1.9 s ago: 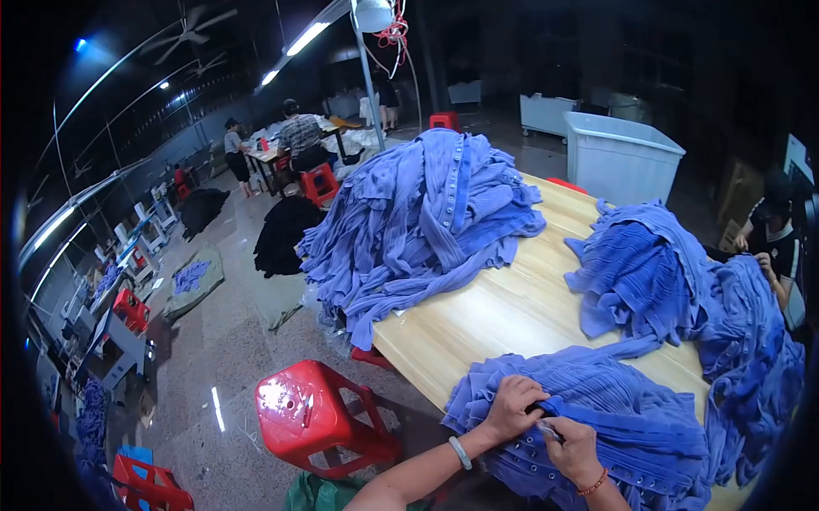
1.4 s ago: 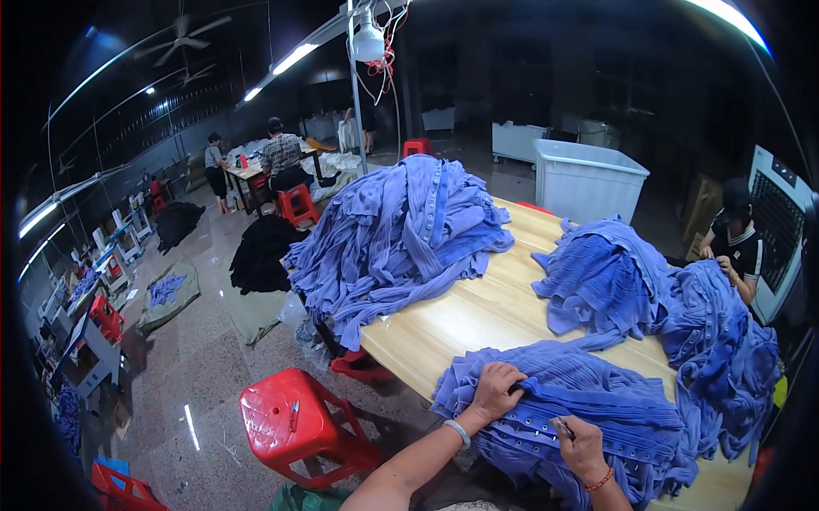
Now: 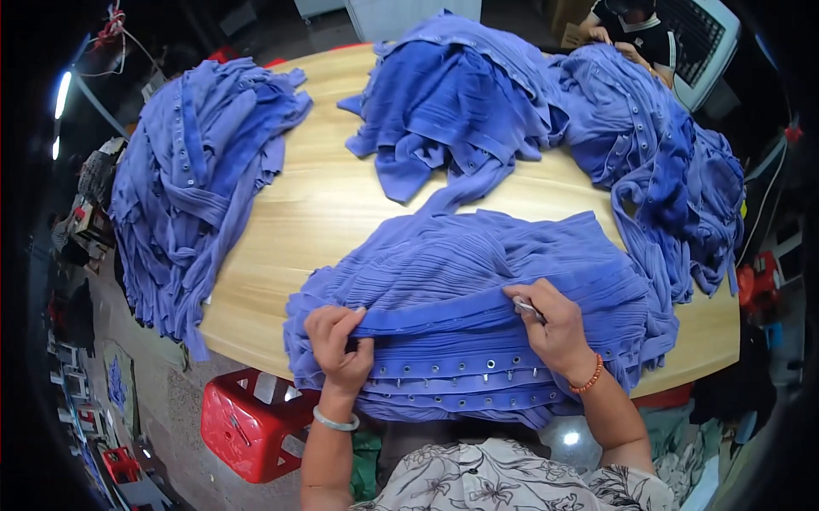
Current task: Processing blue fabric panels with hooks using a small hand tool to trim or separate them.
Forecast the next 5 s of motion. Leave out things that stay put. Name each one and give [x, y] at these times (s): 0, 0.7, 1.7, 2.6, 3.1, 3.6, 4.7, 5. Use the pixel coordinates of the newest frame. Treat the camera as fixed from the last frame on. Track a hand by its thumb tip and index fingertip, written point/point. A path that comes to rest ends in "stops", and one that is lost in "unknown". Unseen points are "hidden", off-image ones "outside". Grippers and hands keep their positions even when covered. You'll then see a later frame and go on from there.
small metal thread snips: [527, 307] [529, 313] [535, 319] [499, 342] [495, 342] [490, 343] [535, 338] [524, 344]
blue ribbed garment with hooks: [461, 287] [473, 286] [505, 283] [505, 283] [505, 285] [504, 284] [527, 281] [525, 281]
left hand: [361, 328]/[361, 312] [425, 366]/[424, 338] [474, 340]/[482, 304] [468, 348]/[477, 334] [469, 348]/[478, 335] [469, 347]/[477, 335] [488, 344]/[505, 322] [488, 347]/[506, 326]
right hand: [524, 307]/[511, 289] [521, 307]/[510, 290] [526, 317]/[512, 299] [502, 352]/[496, 322] [500, 352]/[491, 324] [499, 352]/[489, 326] [537, 348]/[539, 313] [526, 353]/[524, 322]

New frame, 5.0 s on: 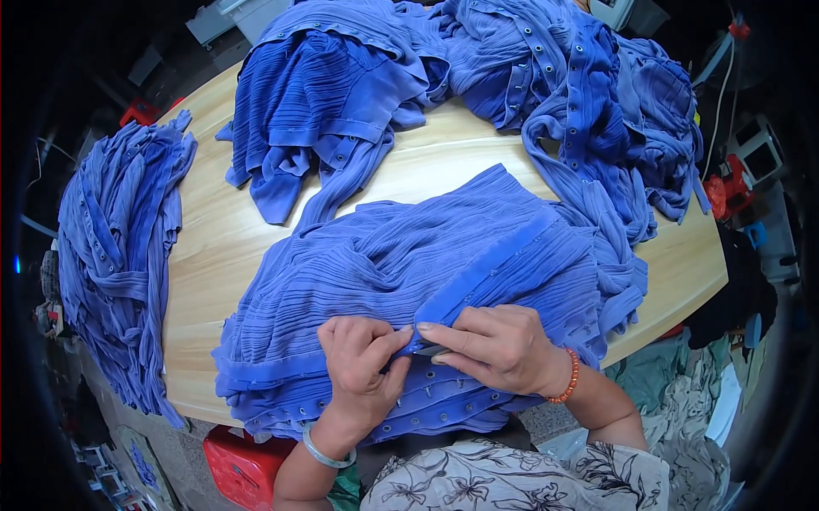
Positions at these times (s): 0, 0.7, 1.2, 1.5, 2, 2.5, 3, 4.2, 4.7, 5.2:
small metal thread snips: [434, 350] [432, 350] [431, 350] [437, 344] [430, 351] [469, 309] [502, 298] [459, 341] [506, 312] [491, 326]
blue ribbed garment with hooks: [420, 275] [417, 275] [416, 275] [414, 275] [413, 276] [417, 274] [425, 274] [429, 274] [434, 269] [449, 259]

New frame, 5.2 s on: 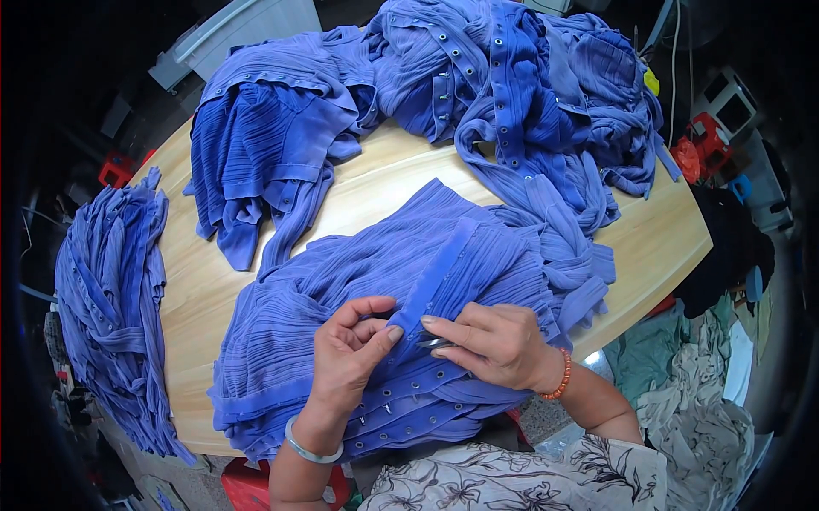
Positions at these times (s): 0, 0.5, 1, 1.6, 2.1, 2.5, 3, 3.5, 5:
small metal thread snips: [436, 342] [438, 331] [478, 315] [444, 308] [500, 282] [497, 286] [475, 285] [507, 269] [529, 262]
blue ribbed garment with hooks: [388, 285] [389, 284] [401, 263] [406, 263] [425, 285] [435, 285] [441, 270] [447, 272] [460, 276]
left hand: [396, 330]/[389, 299] [399, 331]/[392, 302] [421, 300]/[415, 269] [420, 304]/[415, 279] [434, 273]/[428, 253] [442, 269]/[434, 238] [449, 285]/[442, 247] [451, 274]/[441, 239] [468, 233]/[467, 224]
right hand: [442, 352]/[427, 319] [444, 342]/[431, 311] [473, 324]/[467, 287] [454, 321]/[444, 290] [487, 295]/[489, 257] [490, 297]/[490, 259] [475, 298]/[472, 260] [498, 280]/[501, 245] [514, 271]/[521, 236]

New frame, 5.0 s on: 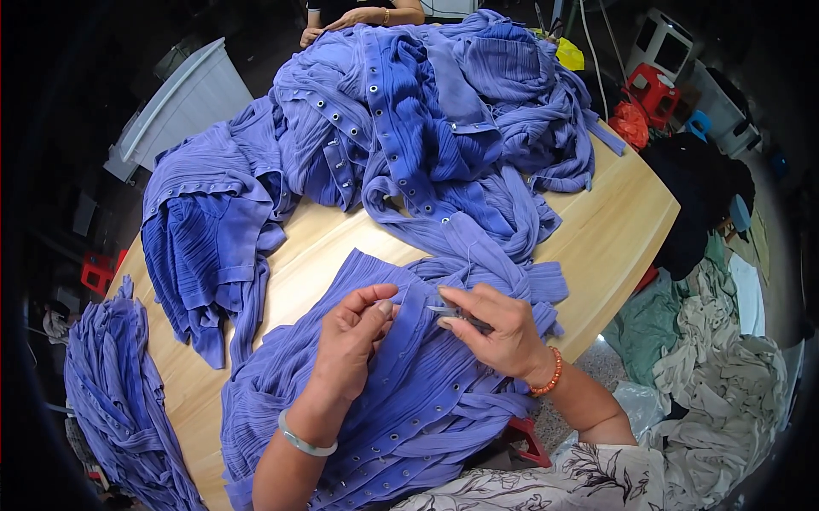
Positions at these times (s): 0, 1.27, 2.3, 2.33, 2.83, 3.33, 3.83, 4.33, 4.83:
small metal thread snips: [457, 313] [447, 311] [504, 243] [503, 240] [487, 209] [478, 252] [536, 322] [543, 316] [534, 333]
blue ribbed garment with hooks: [394, 342] [344, 342] [332, 313] [329, 312] [324, 308] [326, 329] [356, 354] [358, 359] [365, 359]
left hand: [388, 302]/[390, 288] [424, 314]/[420, 283] [357, 408]/[348, 390] [350, 412]/[341, 396] [275, 444]/[271, 437] [232, 490]/[223, 484] outside [278, 510]/[266, 503] outside
right hand: [444, 325]/[441, 291] [450, 320]/[447, 290] [493, 258]/[491, 258] [492, 254]/[490, 255] [475, 221]/[476, 225] [467, 267]/[460, 267] [532, 325]/[519, 327] [531, 314]/[516, 313] [523, 333]/[509, 327]

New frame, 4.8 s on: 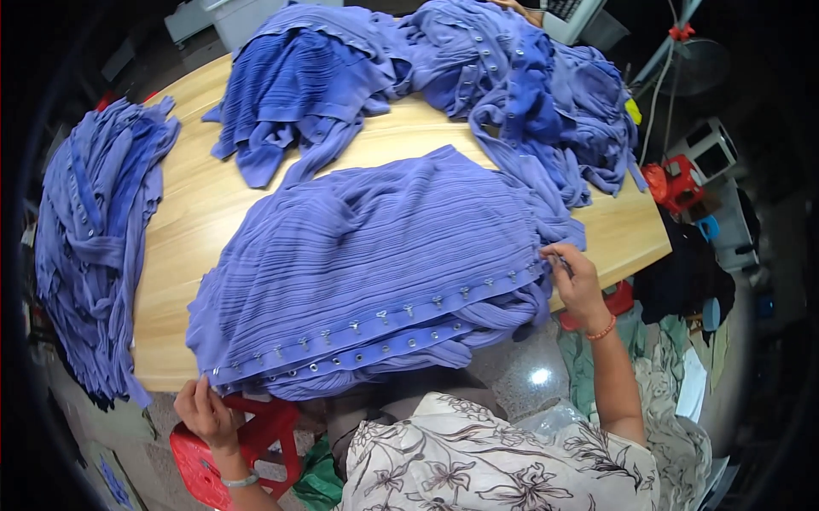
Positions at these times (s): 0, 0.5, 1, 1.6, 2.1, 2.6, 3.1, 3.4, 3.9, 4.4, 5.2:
small metal thread snips: [562, 263] [558, 270] [560, 271] [562, 267] [497, 298] [483, 282] [505, 285] [509, 270] [513, 249] hidden hidden
blue ribbed garment with eyelets: [530, 109] [530, 109] [530, 109] [530, 109] [530, 109] [530, 109] [530, 109] [530, 109] [530, 109] [530, 109] [532, 138]
left hand: [203, 390]/[200, 377] [188, 394]/[184, 381] [191, 393]/[188, 381] [212, 387]/[209, 377] outside/[422, 503] outside [266, 409]/[239, 393] [225, 359]/[207, 348] [241, 353]/[216, 325] [301, 278]/[287, 247] [289, 279]/[276, 250]
right hand: [552, 261]/[545, 251] [549, 268]/[544, 258] [549, 268]/[544, 259] [552, 266]/[547, 256] [496, 297]/[484, 284] [480, 281]/[472, 274] [490, 286]/[491, 293] [491, 266]/[490, 279] [498, 243]/[489, 240] [498, 130]/[531, 103] [541, 184]/[548, 171]

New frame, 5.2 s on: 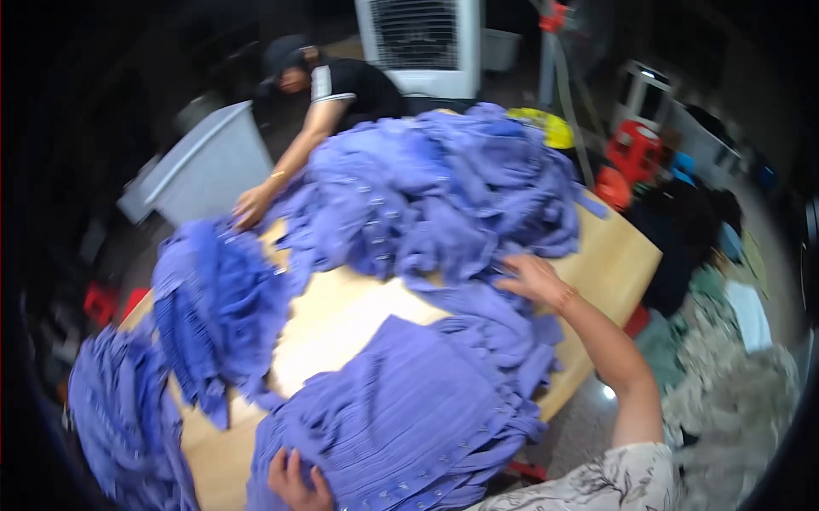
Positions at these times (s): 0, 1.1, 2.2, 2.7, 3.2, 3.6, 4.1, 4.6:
small metal thread snips: hidden [371, 453] [471, 269] [613, 248] [488, 261] [458, 386] [331, 414] [360, 466]
blue ribbed garment with eyelets: [467, 249] [447, 348] [323, 458] outside [341, 477] [331, 492] [327, 495] outside
left hand: [312, 470]/[291, 453] [328, 465]/[306, 453] outside outside outside/[204, 500] outside/[225, 509] outside [327, 483]/[298, 454]
right hand: [498, 285]/[501, 264] [357, 484]/[349, 467] [425, 276]/[424, 273] [617, 259]/[595, 290] [462, 267]/[477, 269] [450, 388]/[437, 386] [330, 427]/[317, 411] [363, 456]/[338, 463]

